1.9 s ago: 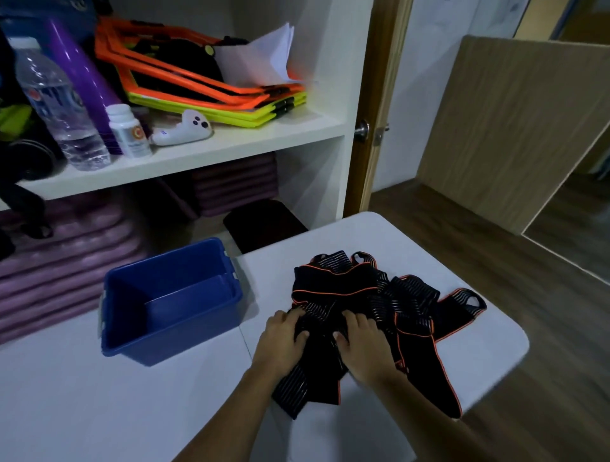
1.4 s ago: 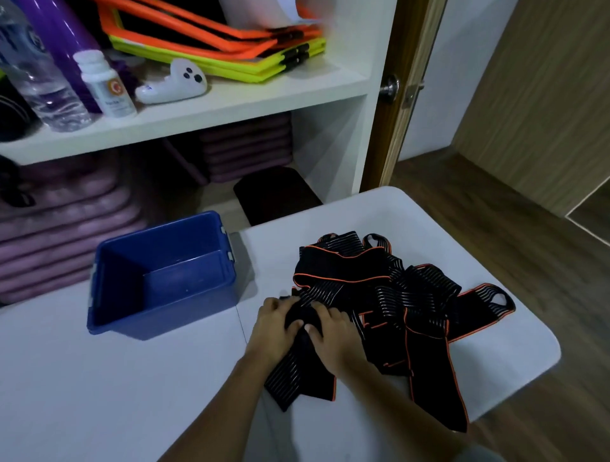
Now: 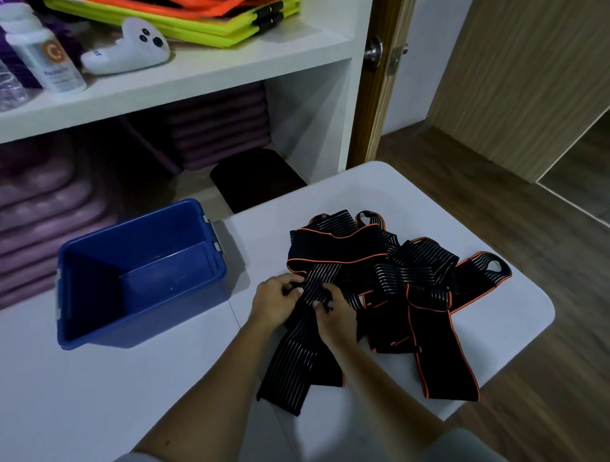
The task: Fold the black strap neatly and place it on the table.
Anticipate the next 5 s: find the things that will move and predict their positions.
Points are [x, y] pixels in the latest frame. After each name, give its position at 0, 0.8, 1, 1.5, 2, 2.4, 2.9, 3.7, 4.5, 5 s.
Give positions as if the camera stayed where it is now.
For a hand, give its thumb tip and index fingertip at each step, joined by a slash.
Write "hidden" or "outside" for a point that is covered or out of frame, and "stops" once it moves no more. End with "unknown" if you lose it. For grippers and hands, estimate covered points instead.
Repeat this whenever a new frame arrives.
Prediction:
black strap with white stripes: [299, 343] [282, 324] [269, 331] [224, 382] outside outside outside outside outside outside
black strap with white stripes: hidden hidden hidden [280, 349] [280, 349] [280, 349] [280, 349] [280, 349] [280, 349] [308, 325]
left hand: [302, 290]/[306, 280] [262, 274]/[265, 254] [248, 285]/[249, 256] [171, 323]/[163, 297] outside outside outside outside outside [256, 331]/[254, 322]
right hand: [316, 300]/[323, 283] [284, 301]/[297, 246] [271, 311]/[276, 249] [213, 310]/[195, 277] outside outside outside outside [183, 450]/[170, 443] [292, 309]/[295, 293]

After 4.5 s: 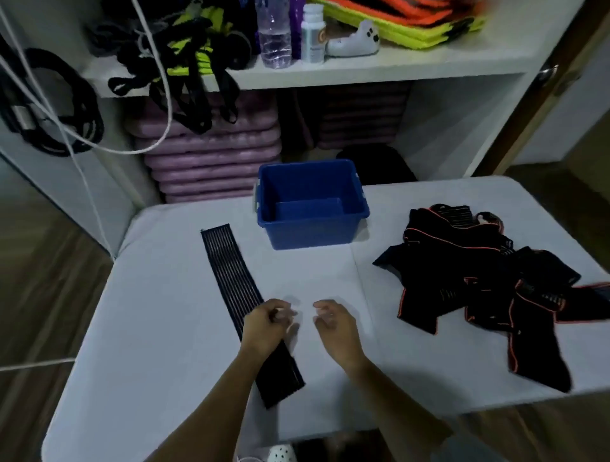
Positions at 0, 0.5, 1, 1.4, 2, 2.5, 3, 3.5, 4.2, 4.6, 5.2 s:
black strap with white stripes: [415, 273] [433, 265] [409, 262] [403, 246] [290, 271] [183, 158] [188, 190] [230, 287] [246, 308] [253, 321] [249, 319]
left hand: [282, 323]/[293, 315] [380, 263]/[378, 258] [383, 253]/[372, 247] [366, 238]/[359, 221] [241, 205]/[233, 184] [133, 79]/[122, 47] [183, 202]/[179, 178] [241, 327]/[246, 315] [263, 381]/[259, 360] [262, 396]/[251, 377] [234, 355]/[228, 340]
right hand: [313, 318]/[309, 308] [412, 258]/[415, 249] [389, 244]/[391, 232] [376, 228]/[370, 212] [255, 195]/[246, 173] [150, 73]/[141, 40] [202, 192]/[196, 166] [257, 313]/[251, 303] [284, 366]/[273, 346] [289, 375]/[285, 353] [272, 334]/[280, 313]

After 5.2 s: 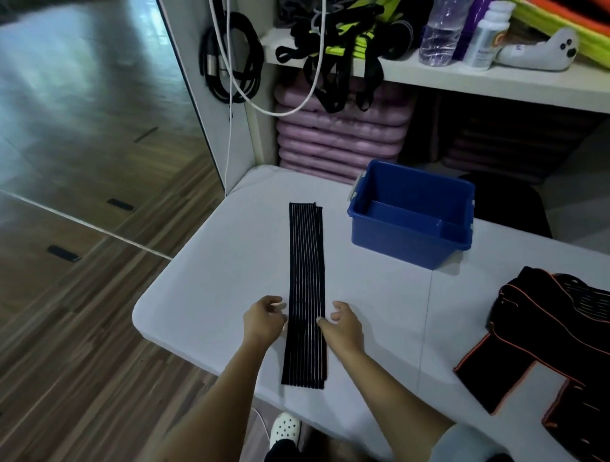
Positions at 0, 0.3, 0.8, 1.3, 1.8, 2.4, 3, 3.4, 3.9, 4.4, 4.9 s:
black strap with white stripes: [321, 286] [321, 286] [312, 278] [309, 288] [308, 291] [307, 294] [307, 287] [307, 285] [308, 271] [308, 267] [304, 260]
black strap with white stripes: [305, 291] [306, 286] [310, 272] [308, 281] [307, 288] [306, 294] [306, 281] [306, 279] [307, 263] [307, 259] [303, 254]
left hand: [280, 315]/[281, 300] [292, 244]/[288, 231] [299, 219]/[300, 204] [299, 247]/[301, 233] [302, 358]/[305, 339] [296, 392]/[299, 360] [299, 339]/[293, 318] [306, 352]/[298, 332] [299, 304]/[297, 296] [301, 324]/[299, 291] [296, 278]/[289, 268]
right hand: [318, 315]/[333, 301] [313, 251]/[331, 238] [317, 219]/[327, 207] [319, 249]/[325, 234] [305, 370]/[311, 338] [311, 390]/[307, 362] [314, 331]/[317, 334] [310, 343]/[309, 328] [314, 302]/[322, 300] [309, 321]/[312, 292] [310, 278]/[320, 270]

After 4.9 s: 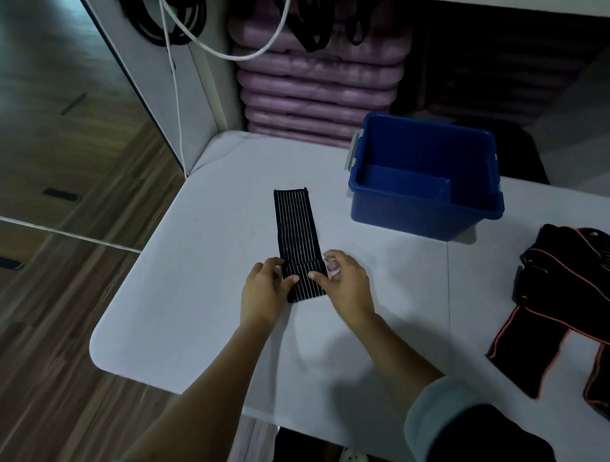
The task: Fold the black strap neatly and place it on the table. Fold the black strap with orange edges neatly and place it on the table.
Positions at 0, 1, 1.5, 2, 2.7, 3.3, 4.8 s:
black strap with white stripes: [299, 250] [301, 236] [302, 231] [303, 223] [302, 218] [243, 185] [230, 185]
black strap with white stripes: [298, 243] [300, 220] [299, 214] [300, 210] [298, 206] [237, 172] [238, 181]
left hand: [295, 274]/[283, 262] [291, 240]/[285, 225] [300, 253]/[291, 227] [292, 213]/[284, 204] [291, 215]/[283, 197] [225, 171]/[222, 156] [447, 283]/[448, 276]
right hand: [311, 272]/[321, 260] [313, 235]/[321, 237] [310, 252]/[312, 224] [305, 216]/[318, 205] [306, 219]/[313, 190] [243, 187]/[251, 163] [487, 299]/[487, 291]

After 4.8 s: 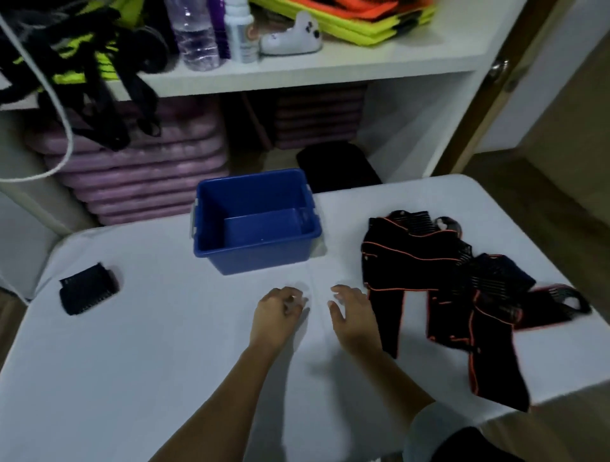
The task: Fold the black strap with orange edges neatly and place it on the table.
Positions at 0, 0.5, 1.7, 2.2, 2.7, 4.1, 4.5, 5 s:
black strap with orange edges: [416, 243] [416, 243] [380, 252] [366, 242] [281, 266] [158, 305] [171, 336] [171, 335]
left hand: [300, 302]/[302, 295] [382, 264]/[380, 252] [381, 223]/[373, 204] [368, 225]/[360, 192] [254, 205]/[242, 181] [129, 364]/[125, 342] [152, 422]/[156, 422] [172, 398]/[179, 392]
right hand: [331, 301]/[333, 293] [407, 279]/[408, 270] [393, 215]/[392, 198] [376, 193]/[374, 176] [286, 204]/[277, 176] [163, 338]/[158, 327] [180, 402]/[179, 404] [207, 393]/[194, 397]

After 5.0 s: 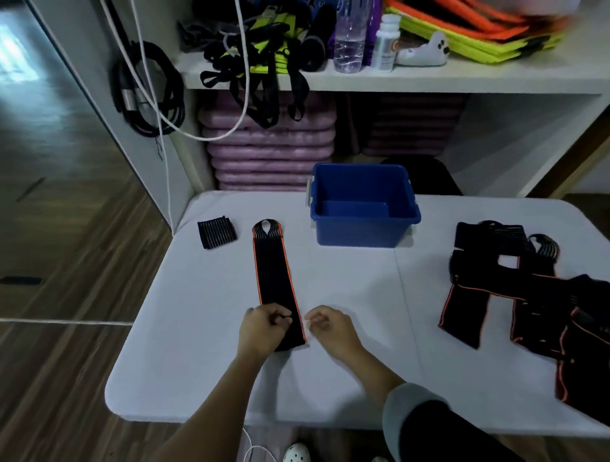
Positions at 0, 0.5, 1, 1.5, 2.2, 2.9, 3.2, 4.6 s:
black strap with orange edges: [505, 280] [505, 280] [516, 280] [501, 282] [500, 262] [463, 286] [457, 280] [468, 278]
black strap with white stripes: hidden [586, 295] [586, 295] [586, 295] [586, 295] [535, 297] [540, 292] [548, 279]
left hand: [285, 320]/[292, 317] [411, 282]/[420, 274] [463, 260]/[447, 255] [452, 273]/[449, 264] [459, 243]/[457, 226] [441, 291]/[444, 265] [434, 280]/[437, 254] [428, 271]/[425, 251]
right hand: [310, 327]/[302, 325] [435, 289]/[446, 284] [462, 249]/[460, 240] [453, 259]/[447, 255] [462, 224]/[461, 220] [479, 284]/[493, 277] [475, 270]/[492, 253] [523, 268]/[526, 239]

